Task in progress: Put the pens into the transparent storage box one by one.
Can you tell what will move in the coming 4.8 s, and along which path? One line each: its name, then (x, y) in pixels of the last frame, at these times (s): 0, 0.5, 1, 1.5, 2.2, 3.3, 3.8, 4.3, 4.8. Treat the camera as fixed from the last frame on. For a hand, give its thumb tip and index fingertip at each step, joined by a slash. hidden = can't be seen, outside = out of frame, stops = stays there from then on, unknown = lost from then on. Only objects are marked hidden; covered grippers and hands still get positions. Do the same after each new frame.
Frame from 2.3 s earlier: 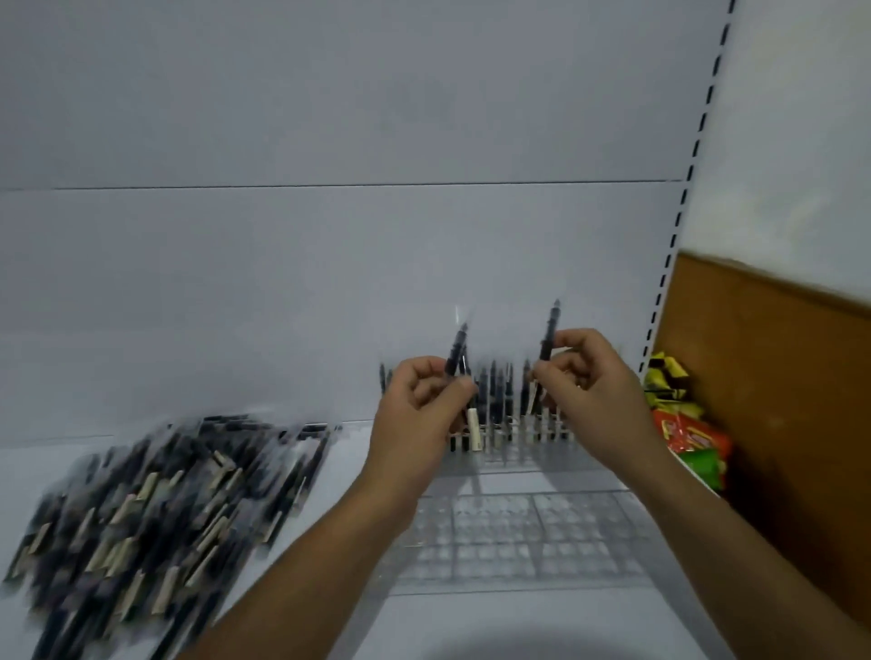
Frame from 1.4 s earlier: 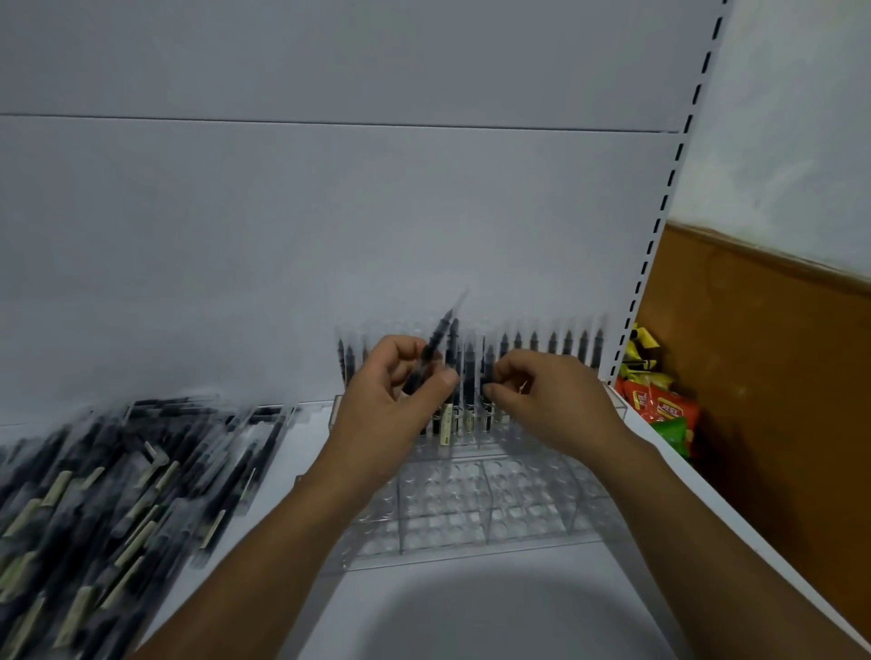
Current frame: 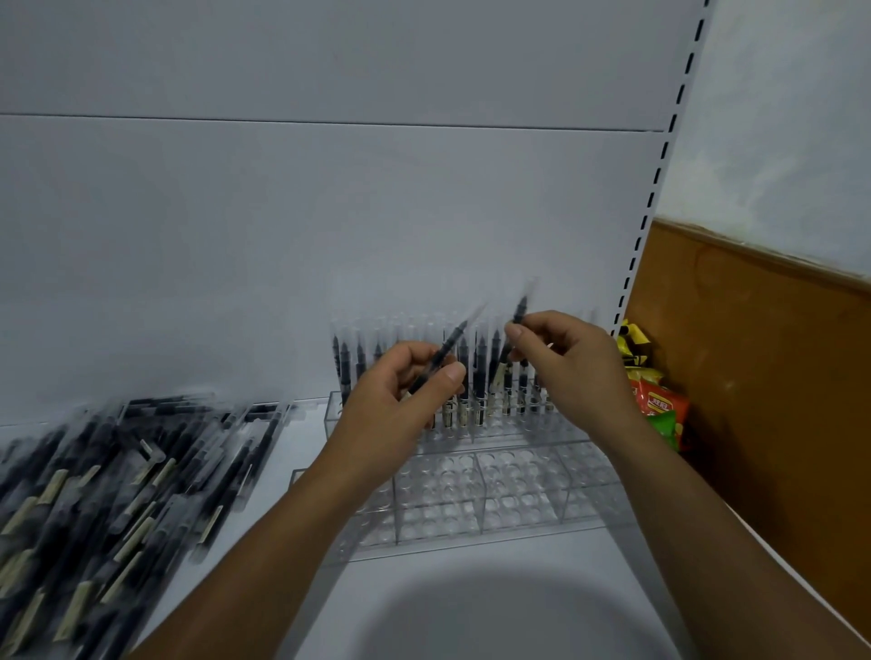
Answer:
black pen with clear cap: (512, 337) (497, 373) hidden hidden hidden hidden hidden hidden hidden
black pen with clear cap: (437, 359) (441, 361) (445, 362) (553, 321) (513, 375) hidden hidden hidden hidden
black pen with clear cap: hidden hidden hidden hidden hidden (110, 639) outside (166, 616) (128, 639)
left hand: (457, 366)/(455, 358) (458, 371)/(459, 359) (448, 377)/(463, 366) (493, 428)/(494, 389) (495, 434)/(498, 409) (38, 631)/(46, 551) outside/(34, 605) (130, 594)/(138, 558) outside
right hand: (511, 324)/(506, 329) (501, 351)/(504, 361) (474, 361)/(471, 359) (579, 292)/(571, 299) (507, 356)/(516, 353) outside/(111, 597) outside (158, 630)/(166, 600) (120, 656)/(120, 648)

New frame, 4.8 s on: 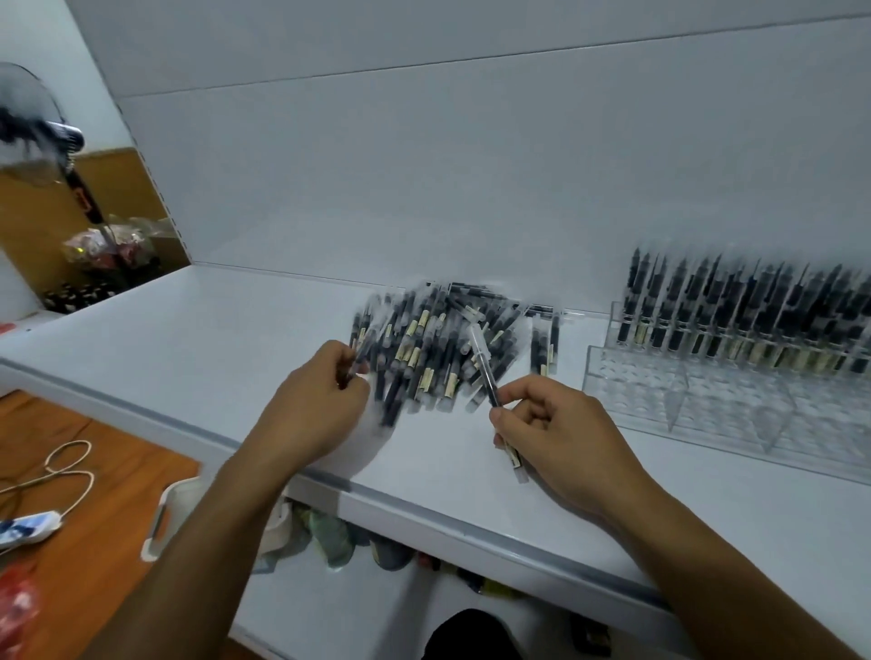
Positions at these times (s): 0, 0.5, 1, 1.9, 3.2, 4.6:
black pen with clear cap: (495, 401) (489, 407) (492, 407) (819, 279) outside hidden
black pen with clear cap: hidden (394, 373) (435, 349) (645, 282) outside outside
black pen with clear cap: hidden hidden (422, 348) (630, 269) (841, 283) (860, 290)
left hand: (364, 373)/(367, 368) (423, 399)/(388, 368) (446, 358)/(419, 351) (641, 279)/(641, 280) (859, 290)/(856, 282) (864, 299)/(870, 298)
right hand: (490, 409)/(491, 404) (485, 415)/(485, 409) (487, 413)/(487, 408) (808, 300)/(818, 291) outside outside

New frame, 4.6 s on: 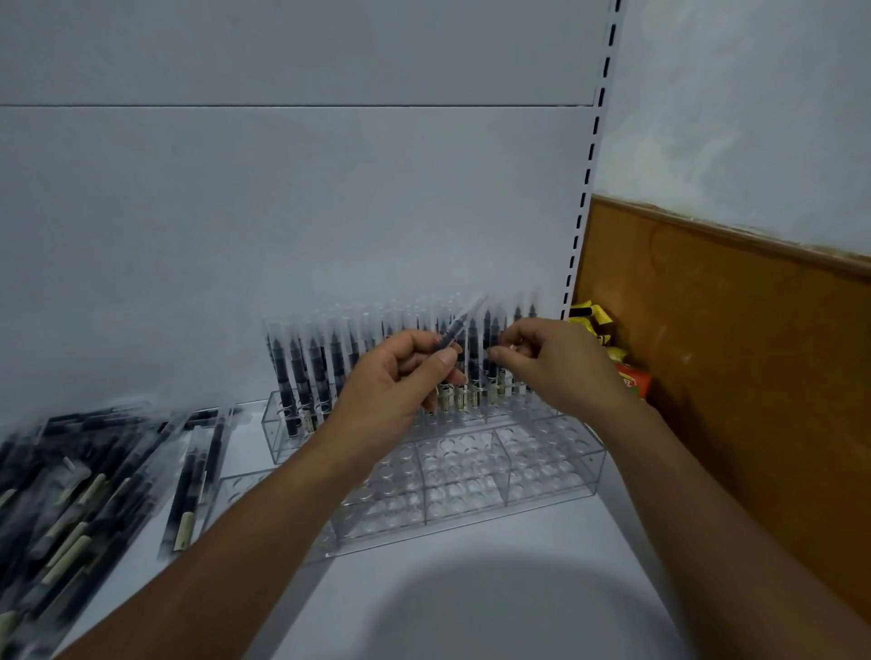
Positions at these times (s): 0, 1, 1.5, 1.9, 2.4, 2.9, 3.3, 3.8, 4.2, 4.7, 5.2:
black pen with clear cap: (444, 344) (562, 304) (523, 340) (514, 350) (516, 360) hidden hidden hidden hidden hidden hidden
black pen with clear cap: (211, 465) (211, 465) (211, 465) (211, 465) (211, 465) (211, 465) (203, 478) (194, 494) (178, 446) (159, 339) (423, 293)
black pen with clear cap: (191, 501) (191, 501) (191, 501) (191, 501) (191, 501) (191, 501) (191, 501) (192, 526) (161, 483) (155, 414) (297, 345)
black pen with clear cap: (177, 498) (177, 498) (177, 498) (177, 498) (177, 498) (177, 498) (177, 498) (177, 498) (199, 511) (126, 395) (292, 315)
left hand: (447, 353)/(454, 349) (501, 424)/(504, 381) (502, 424)/(506, 399) (501, 423)/(506, 405) (480, 400)/(480, 380) (80, 491)/(93, 455) (80, 507)/(99, 491) (75, 503)/(97, 486) (69, 497)/(91, 476) (132, 406)/(169, 394) (288, 354)/(307, 362)
right hand: (486, 346)/(497, 350) (583, 276)/(580, 289) (526, 304)/(535, 308) (506, 318)/(521, 320) (502, 349)/(522, 360) (164, 450)/(206, 448) (160, 492)/(188, 455) (168, 494)/(168, 488) (148, 456)/(162, 461) (101, 365)/(112, 369) (397, 298)/(384, 294)

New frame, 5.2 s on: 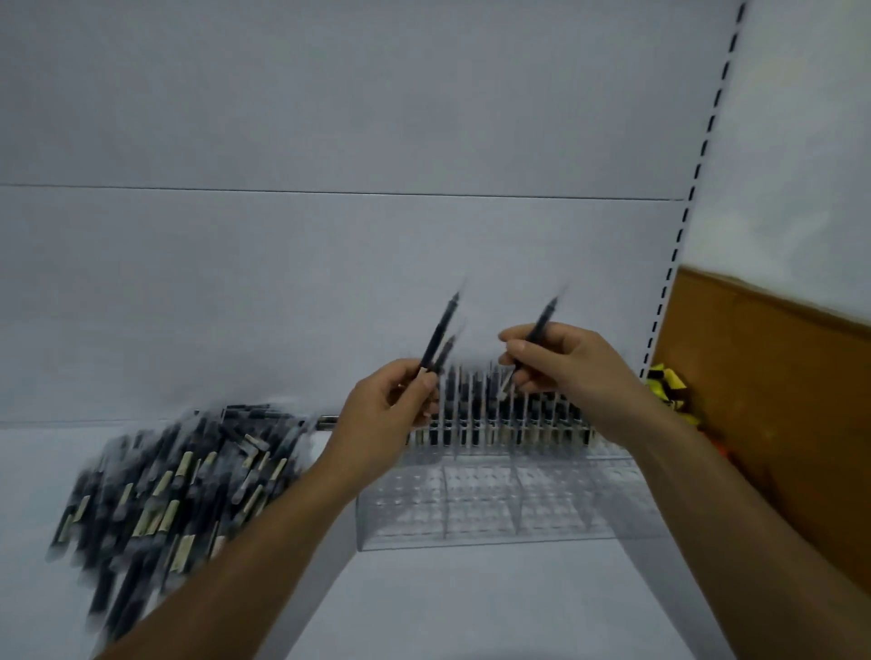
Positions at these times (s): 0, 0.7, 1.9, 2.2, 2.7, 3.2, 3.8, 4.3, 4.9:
black pen with clear cap: (532, 340) (641, 365) hidden hidden hidden hidden hidden hidden hidden
black pen with clear cap: (435, 370) (550, 386) (569, 392) (631, 354) (649, 368) (623, 401) hidden hidden hidden
black pen with clear cap: (434, 347) (547, 368) (570, 377) (578, 384) (571, 388) (569, 384) (592, 328) (421, 363) (402, 406)
left hand: (428, 376)/(442, 384) (543, 391)/(556, 395) (561, 404)/(573, 401) (556, 409)/(571, 405) (555, 409)/(566, 404) (552, 406)/(566, 401) (530, 390)/(529, 373) (403, 450)/(393, 402) (405, 452)/(393, 397)
right hand: (514, 343)/(503, 338) (628, 363)/(627, 362) (575, 395)/(570, 405) (636, 348)/(628, 354) (651, 353)/(652, 354) (625, 384)/(631, 393) (585, 328)/(574, 325) (419, 352)/(419, 357) (392, 390)/(413, 399)

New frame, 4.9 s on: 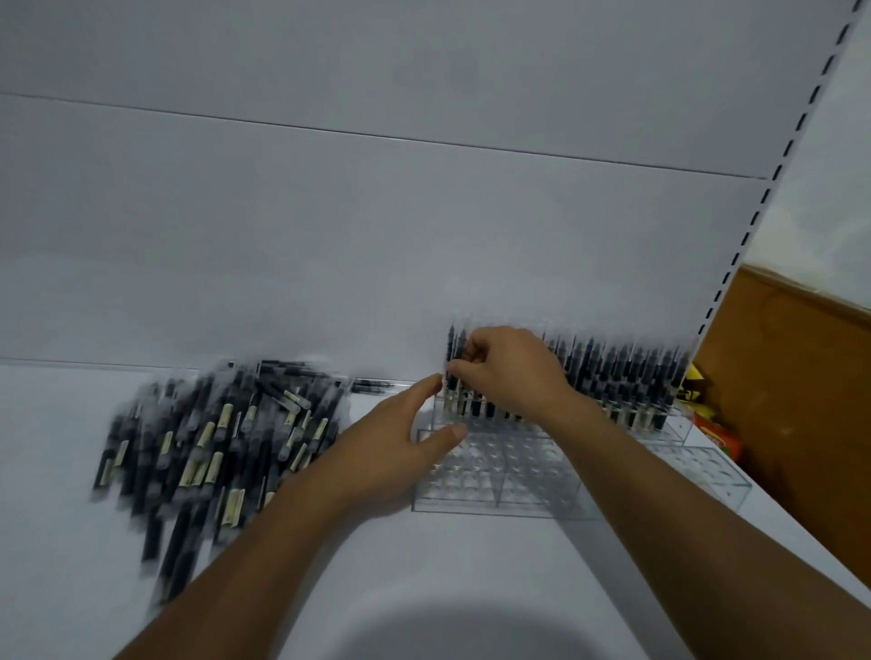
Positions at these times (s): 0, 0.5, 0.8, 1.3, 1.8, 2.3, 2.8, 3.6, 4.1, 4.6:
black pen with clear cap: hidden hidden hidden hidden hidden (266, 502) (271, 491) (268, 448) (286, 422) (516, 344)
black pen with clear cap: hidden hidden hidden hidden hidden hidden hidden hidden (186, 381) (435, 303)
black pen with clear cap: hidden hidden hidden hidden hidden hidden hidden hidden (151, 419) (407, 338)
left hand: (465, 422)/(446, 364) (464, 420)/(446, 366) (463, 420)/(452, 365) (404, 365)/(410, 337) (152, 476)/(145, 461) (172, 455)/(150, 460) (171, 431)/(149, 450) (190, 429)/(146, 442) (174, 384)/(186, 395) (415, 341)/(425, 337)
right hand: (445, 357)/(466, 367) (447, 355)/(464, 370) (446, 368)/(463, 378) (421, 363)/(435, 376) (248, 484)/(271, 469) (226, 514)/(235, 494) (251, 485)/(247, 500) (262, 489)/(265, 452) (273, 460)/(278, 424) (508, 356)/(506, 364)

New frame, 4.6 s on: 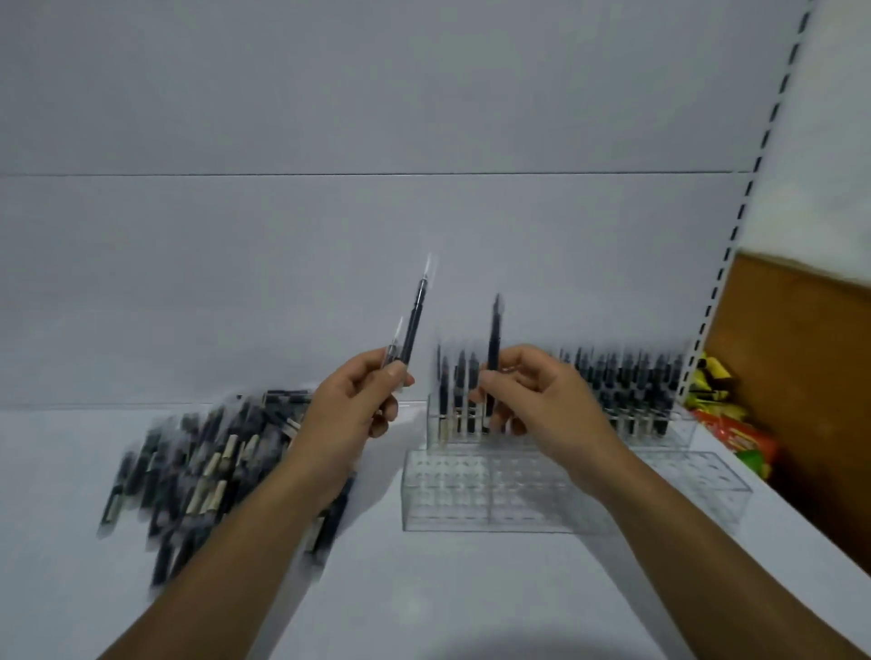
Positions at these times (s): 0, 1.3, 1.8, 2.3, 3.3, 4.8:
black pen with clear cap: (493, 361) (462, 398) hidden hidden hidden hidden
black pen with clear cap: (412, 327) (459, 333) (467, 337) (490, 357) (475, 393) hidden
black pen with clear cap: (388, 362) (431, 375) (437, 375) (433, 379) (439, 381) (451, 380)
left hand: (396, 365)/(406, 360) (441, 377)/(451, 359) (446, 380)/(453, 360) (439, 379)/(447, 364) (445, 382)/(446, 372) (459, 387)/(464, 374)
right hand: (484, 373)/(484, 380) (450, 384)/(473, 400) (478, 330)/(465, 354) (484, 343)/(492, 367) (464, 375)/(487, 395) (462, 368)/(458, 375)

